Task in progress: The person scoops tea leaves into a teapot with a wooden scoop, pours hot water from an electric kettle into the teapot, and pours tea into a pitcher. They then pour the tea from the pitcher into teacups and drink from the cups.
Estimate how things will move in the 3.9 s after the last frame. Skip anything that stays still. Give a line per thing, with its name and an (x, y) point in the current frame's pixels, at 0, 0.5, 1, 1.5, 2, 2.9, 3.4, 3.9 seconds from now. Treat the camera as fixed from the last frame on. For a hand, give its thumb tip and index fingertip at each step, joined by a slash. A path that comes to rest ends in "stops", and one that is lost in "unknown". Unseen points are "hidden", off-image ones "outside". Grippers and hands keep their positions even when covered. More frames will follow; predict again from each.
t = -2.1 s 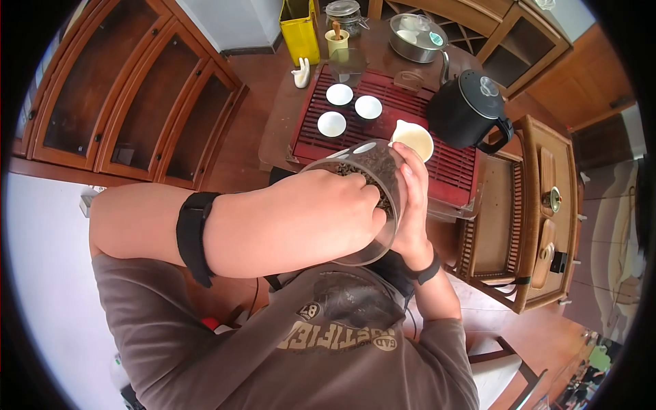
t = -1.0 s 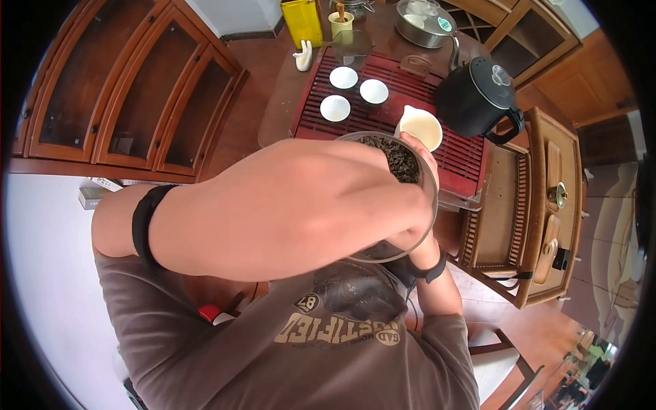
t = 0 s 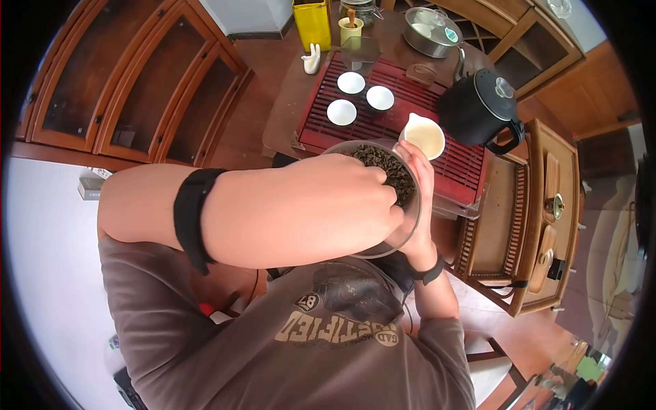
clear glass jar of tea leaves: (377, 191) (383, 186) (379, 184) (381, 190) (394, 187) (393, 172) (449, 6) (408, 10)
left hand: (351, 227)/(354, 215) (346, 217)/(348, 213) (339, 213)/(343, 203) (337, 217)/(334, 212) (362, 221)/(375, 212) (352, 236)/(368, 219) (434, 12)/outside (409, 6)/(403, 3)
right hand: (362, 202)/(413, 152) (360, 207)/(419, 149) (356, 205)/(414, 146) (351, 212)/(411, 148) (357, 209)/(412, 144) (364, 204)/(425, 137) (448, 191)/(515, 156) (478, 180)/(476, 185)

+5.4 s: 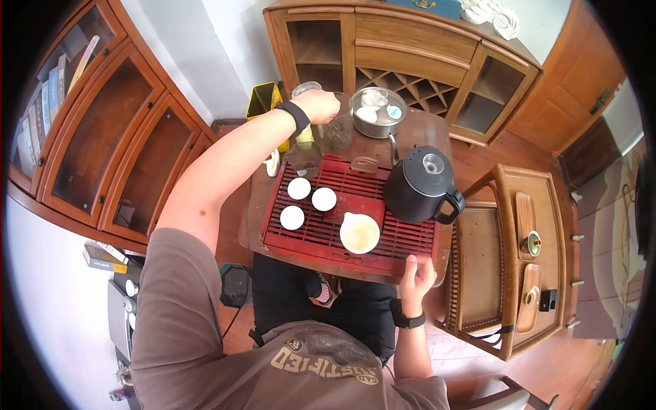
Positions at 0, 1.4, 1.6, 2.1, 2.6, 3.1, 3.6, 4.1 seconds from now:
left hand: (326, 118)/(324, 117) (254, 119)/(258, 112) (255, 118)/(258, 112) (256, 118)/(260, 113) (241, 141)/(240, 129) (301, 230)/(287, 204) (296, 229)/(284, 204) (302, 200)/(288, 184)

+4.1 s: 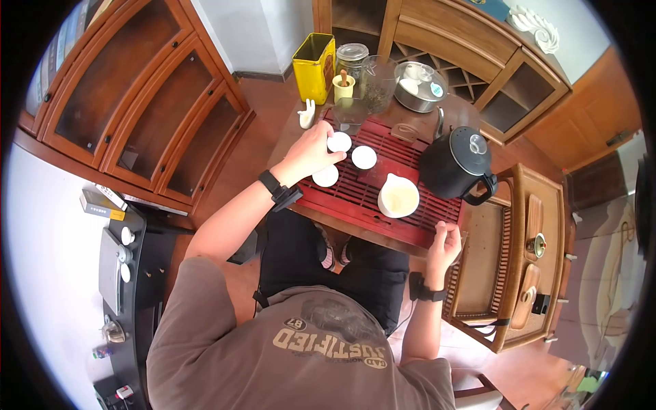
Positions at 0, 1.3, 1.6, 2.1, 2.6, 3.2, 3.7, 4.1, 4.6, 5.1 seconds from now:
left hand: (341, 155)/(329, 136) (351, 127)/(348, 96) (348, 124)/(346, 94) (337, 122)/(326, 104) (334, 156)/(330, 138) (337, 184)/(333, 168) (361, 170)/(370, 150) (354, 178)/(365, 157) (321, 165)/(313, 153) (327, 166)/(317, 152)

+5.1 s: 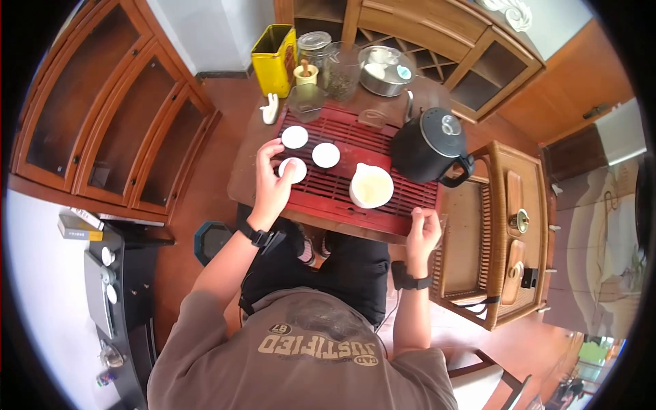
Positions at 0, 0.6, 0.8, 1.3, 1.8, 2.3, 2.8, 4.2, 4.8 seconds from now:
black electric kettle: (428, 146) (428, 146) (429, 146) (430, 164) (427, 163) (425, 144) stops
right hand: (417, 207)/(415, 215) (464, 190)/(471, 184) (474, 165)/(463, 167) (469, 179)/(460, 194) (468, 177)/(459, 188) (470, 156)/(457, 166) (453, 139)/(460, 122) (430, 128)/(440, 104) (432, 127)/(446, 106)

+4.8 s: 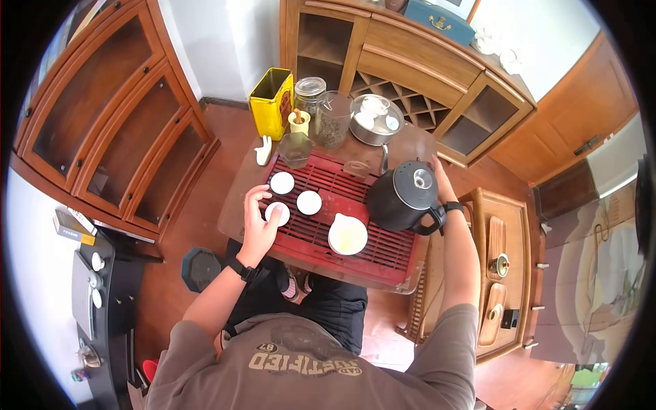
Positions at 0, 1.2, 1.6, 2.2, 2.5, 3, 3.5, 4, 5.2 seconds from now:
black electric kettle: (403, 197) (403, 197) (403, 197) (403, 197) (403, 197) (403, 197) (403, 197) (402, 197) (447, 274)
brown clay teapot lid: hidden (386, 255) (379, 251) (379, 250) (381, 249) (412, 252) (402, 250) stops
left hand: (278, 208)/(268, 196) (346, 254)/(347, 219) (344, 255)/(344, 220) (331, 251)/(320, 226) (330, 250)/(317, 234) (328, 253)/(315, 254) unknown
right hand: (416, 177)/(431, 155) (373, 276)/(395, 226) (366, 270)/(386, 228) (381, 254)/(385, 249) (386, 253)/(391, 248) (414, 255)/(419, 252) (413, 249)/(417, 247) (444, 210)/(430, 222) (504, 284)/(485, 304)

